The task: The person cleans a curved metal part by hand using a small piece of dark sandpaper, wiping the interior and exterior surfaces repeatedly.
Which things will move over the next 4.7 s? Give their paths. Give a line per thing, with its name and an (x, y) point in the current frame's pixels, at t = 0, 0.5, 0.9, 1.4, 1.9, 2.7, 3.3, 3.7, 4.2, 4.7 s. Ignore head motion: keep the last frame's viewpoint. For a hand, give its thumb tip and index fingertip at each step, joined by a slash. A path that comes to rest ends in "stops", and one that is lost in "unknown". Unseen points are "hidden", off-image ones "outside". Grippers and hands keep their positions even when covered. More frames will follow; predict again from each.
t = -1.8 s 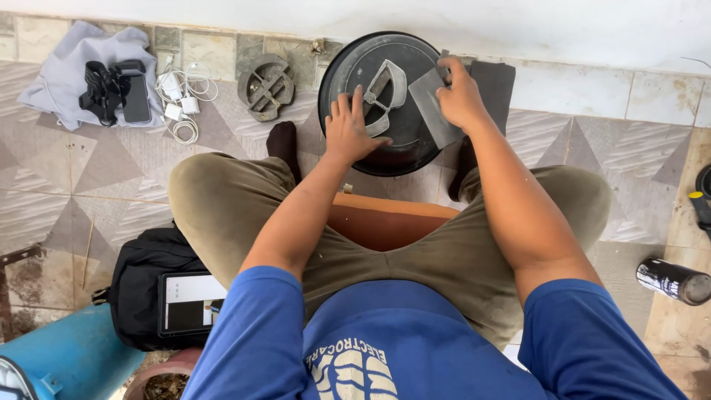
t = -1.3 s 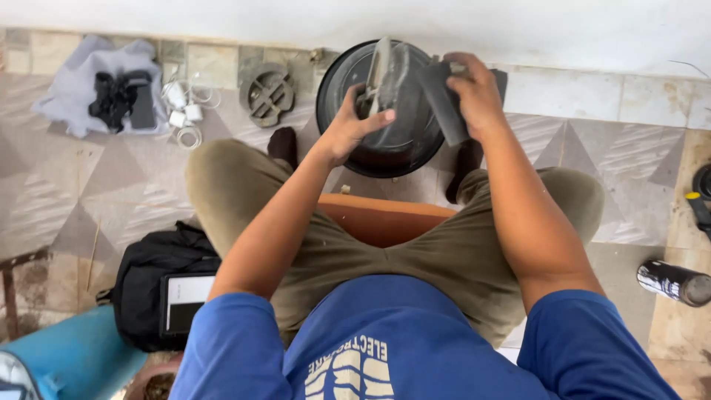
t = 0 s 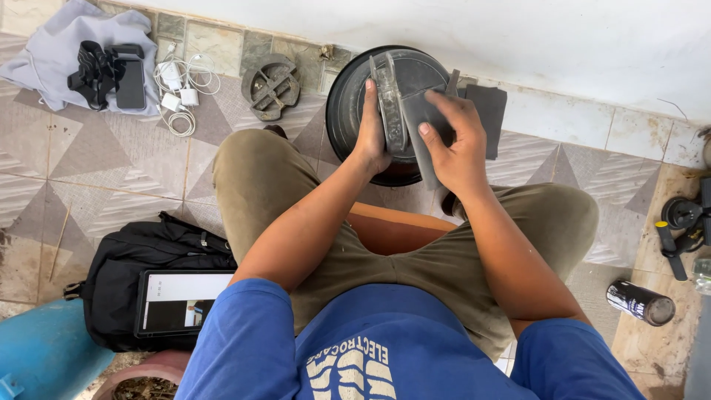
curved gray metal part: (389, 104) (405, 98) (394, 94) (388, 81) (405, 84) (394, 78) (393, 70) (413, 84) (419, 75) (411, 48)
folded dark gray sandpaper: (424, 136) (443, 122) (443, 130) (409, 128) (419, 125) (413, 127) (410, 125) (430, 117) (422, 131) (417, 113)
left hand: (373, 59)/(386, 81) (389, 73)/(425, 107) (374, 73)/(409, 101) (388, 75)/(368, 87) (393, 73)/(406, 83) (386, 72)/(387, 77) (393, 60)/(378, 70) (415, 61)/(391, 74) (418, 50)/(396, 70) (419, 36)/(389, 52)
right hand: (423, 119)/(432, 89) (449, 106)/(458, 100) (443, 115)/(470, 79) (414, 114)/(411, 106) (429, 95)/(429, 89) (424, 97)/(425, 84) (423, 96)/(431, 87) (441, 87)/(450, 73) (436, 100)/(445, 88) (428, 89)/(435, 83)

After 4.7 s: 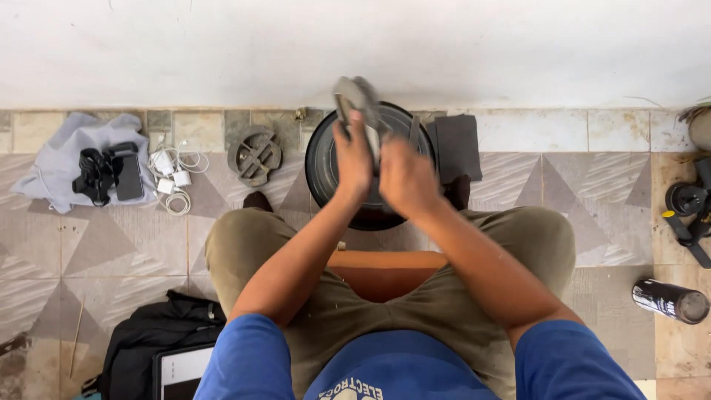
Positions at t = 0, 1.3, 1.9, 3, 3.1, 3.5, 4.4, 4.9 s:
curved gray metal part: (362, 117) (382, 136) (358, 125) (357, 136) (353, 134) (357, 135) (365, 137) (357, 134)
folded dark gray sandpaper: (380, 172) (392, 180) (381, 176) (380, 182) (389, 196) (379, 174) (386, 191) (385, 206)
left hand: (363, 111)/(346, 120) (373, 113)/(370, 127) (331, 114)/(370, 132) (349, 132)/(375, 153) (350, 128)/(359, 128) (351, 131)/(380, 150) (353, 133)/(385, 143) (335, 122)/(368, 151)
right hand: (385, 150)/(390, 143) (397, 143)/(399, 136) (382, 176)/(382, 157) (388, 164)/(377, 168) (390, 171)/(382, 178) (386, 159)/(374, 162) (389, 153)/(376, 152) (387, 174)/(380, 166)

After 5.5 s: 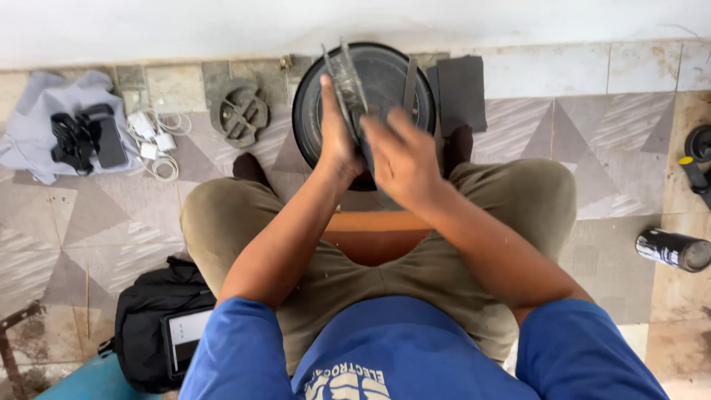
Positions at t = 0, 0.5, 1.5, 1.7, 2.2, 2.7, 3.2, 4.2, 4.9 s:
curved gray metal part: (349, 89) (354, 95) (328, 87) (329, 90) (331, 102) (328, 106) (333, 99) (314, 95) (340, 103)
folded dark gray sandpaper: (370, 153) (374, 145) (412, 157) (399, 164) (357, 155) (355, 158) (363, 163) (365, 166) (388, 168)
left hand: (321, 78)/(369, 93) (332, 85)/(376, 94) (296, 66)/(355, 84) (302, 71)/(350, 89) (307, 95)/(349, 107) (305, 93)/(346, 103) (316, 92)/(346, 110) (312, 78)/(316, 83) (341, 80)/(340, 92)
right hand: (377, 126)/(363, 120) (376, 102)/(368, 97) (417, 138)/(419, 121) (398, 155)/(399, 139) (377, 147)/(356, 144) (366, 137)/(352, 130) (364, 144)/(352, 133) (374, 137)/(375, 130) (387, 118)/(382, 109)

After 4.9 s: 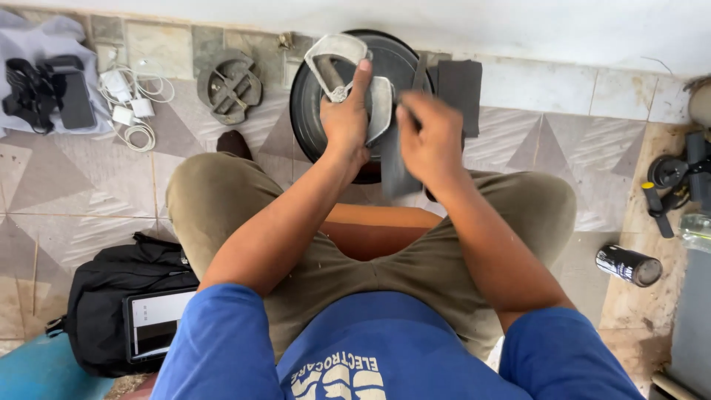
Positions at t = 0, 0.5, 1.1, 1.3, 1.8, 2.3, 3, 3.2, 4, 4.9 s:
curved gray metal part: (353, 80) (345, 71) (351, 73) (341, 62) (350, 59) (350, 59) (343, 59) (336, 47) (339, 66) (366, 81)
folded dark gray sandpaper: (396, 156) (389, 166) (398, 117) (390, 148) (441, 150) (401, 154) (395, 158) (391, 147) (395, 156) (410, 133)
left hand: (363, 55)/(352, 68) (352, 47)/(350, 59) (359, 51)/(367, 67) (352, 50)/(359, 61) (343, 33)/(366, 57) (352, 41)/(318, 61) (343, 45)/(316, 65) (331, 30)/(300, 56) (336, 48)/(311, 60) (372, 62)/(359, 81)
right hand: (402, 102)/(398, 92) (395, 115)/(389, 114) (408, 80)/(407, 79) (400, 108)/(395, 103) (437, 113)/(439, 111) (403, 105)/(411, 114) (395, 110)/(397, 115) (396, 98)/(399, 111) (392, 101)/(394, 100) (405, 89)/(405, 81)

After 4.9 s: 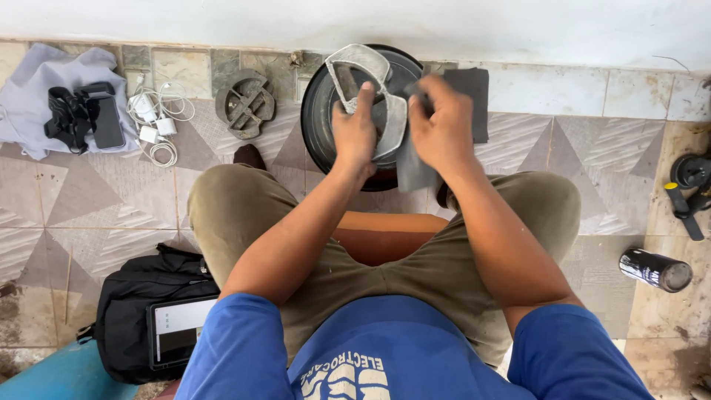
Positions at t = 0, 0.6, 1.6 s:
curved gray metal part: (370, 98) (359, 97) (397, 128)
folded dark gray sandpaper: (413, 144) (405, 145) (445, 139)
left hand: (374, 80)/(364, 98) (366, 75)/(360, 94) (396, 123)/(392, 104)
right hand: (407, 104)/(406, 96) (406, 95)/(405, 90) (439, 91)/(435, 85)

